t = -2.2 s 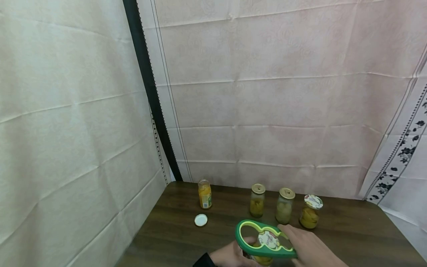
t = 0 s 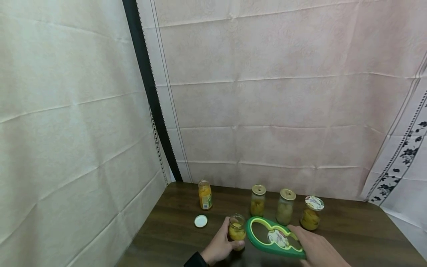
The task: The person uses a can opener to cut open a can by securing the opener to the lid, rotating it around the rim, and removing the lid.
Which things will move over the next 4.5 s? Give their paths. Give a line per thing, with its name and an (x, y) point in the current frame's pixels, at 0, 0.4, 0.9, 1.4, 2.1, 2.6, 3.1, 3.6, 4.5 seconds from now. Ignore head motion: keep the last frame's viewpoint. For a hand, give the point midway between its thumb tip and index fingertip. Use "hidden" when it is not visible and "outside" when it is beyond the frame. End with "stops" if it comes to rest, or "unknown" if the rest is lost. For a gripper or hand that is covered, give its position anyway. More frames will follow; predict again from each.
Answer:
short labeled glass jar of yellow food: (237, 231) (236, 228) (237, 222) (235, 208) (235, 199) stops
left hand: (240, 231) (239, 229) (240, 223) (238, 210) (237, 201) (236, 201) (236, 203) (229, 210) (232, 229)

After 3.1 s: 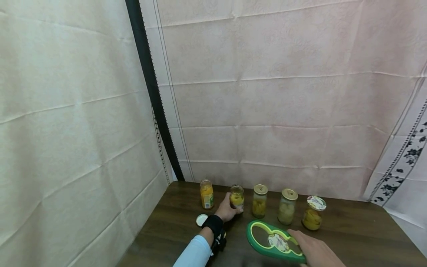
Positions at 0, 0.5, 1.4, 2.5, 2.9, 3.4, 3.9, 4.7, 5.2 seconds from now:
green jar opener: (277, 242) (282, 242) (284, 243) (269, 240) (267, 241) (269, 242) (269, 242) (274, 234) (277, 232)
white patterned jar lid: (278, 243) (283, 243) (285, 243) (270, 240) (269, 242) (271, 242) (271, 243) (255, 241) (246, 237)
left hand: (238, 202) (230, 209) (234, 228) (263, 237) (267, 235) (269, 237) (269, 236) (256, 231) (248, 227)
right hand: (288, 249) (289, 249) (291, 250) (280, 245) (276, 243) (274, 244) (273, 246) (281, 236) (284, 237)

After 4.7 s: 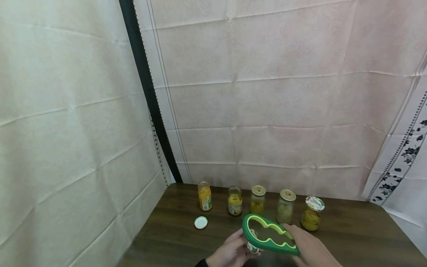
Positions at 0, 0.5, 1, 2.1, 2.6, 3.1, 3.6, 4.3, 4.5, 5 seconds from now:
white patterned jar lid: (253, 243) (243, 238) (239, 240) (228, 251) (230, 248) (233, 234) (234, 227) stops
left hand: (254, 232) (246, 228) (238, 240) (229, 254) (231, 251) (233, 237) (234, 231) stops
right hand: (279, 238) (283, 238) (287, 241) (285, 243) (284, 242) (285, 242) (286, 244) (287, 245) (288, 246) (291, 246)

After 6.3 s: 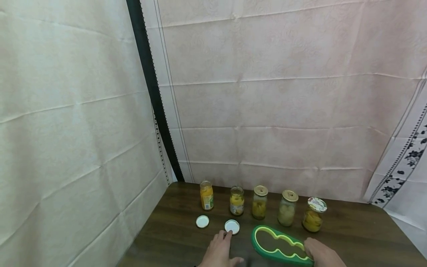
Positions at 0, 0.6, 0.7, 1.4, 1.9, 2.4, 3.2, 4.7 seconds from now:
green jar opener: (283, 246) (286, 240) (286, 239) (287, 228) (289, 221) (290, 224) (291, 224) (293, 221)
left hand: (236, 247) (239, 247) (239, 247) (238, 243) (236, 242) (241, 240) (256, 219) (260, 202)
right hand: (300, 261) (306, 259) (308, 259) (309, 242) (312, 237) (312, 241) (312, 243) (314, 240)

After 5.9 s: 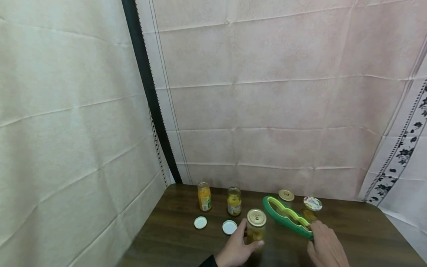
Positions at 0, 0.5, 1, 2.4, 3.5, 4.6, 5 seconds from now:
green jar opener: (289, 218) (285, 219) (266, 224) (267, 230) (267, 244) (274, 240) (284, 239)
tall glass jar of yellow food: (256, 231) (255, 235) (258, 241) (258, 246) (263, 257) (264, 260) (258, 256)
gold jar lid: (257, 217) (258, 223) (266, 225) (268, 231) (269, 241) (276, 238) (285, 239)
left hand: (258, 231) (259, 237) (263, 238) (263, 243) (265, 253) (262, 258) (259, 254)
right hand: (308, 236) (304, 237) (290, 235) (284, 237) (280, 241) (288, 241) (298, 244)

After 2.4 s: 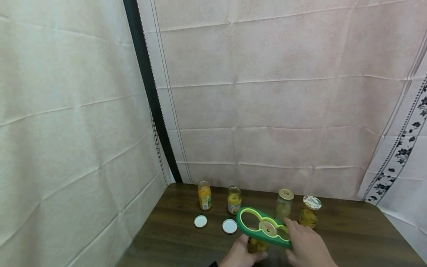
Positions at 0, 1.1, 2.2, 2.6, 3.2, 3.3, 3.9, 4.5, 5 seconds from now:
green jar opener: (267, 228) (267, 242) (274, 238) (283, 238) (286, 239) (286, 239) (285, 242) (284, 244) (282, 244)
tall glass jar of yellow food: (258, 244) (263, 255) (264, 259) (259, 254) (258, 249) (258, 246) (256, 236) (257, 227) (260, 217)
gold jar lid: (268, 229) (269, 240) (276, 237) (285, 238) (288, 239) (288, 239) (288, 242) (286, 244) (284, 244)
left hand: (263, 242) (265, 251) (262, 256) (259, 253) (260, 247) (260, 245) (260, 240) (260, 235) (263, 221)
right hand: (284, 235) (280, 239) (288, 239) (297, 243) (296, 244) (296, 244) (292, 248) (290, 251) (287, 250)

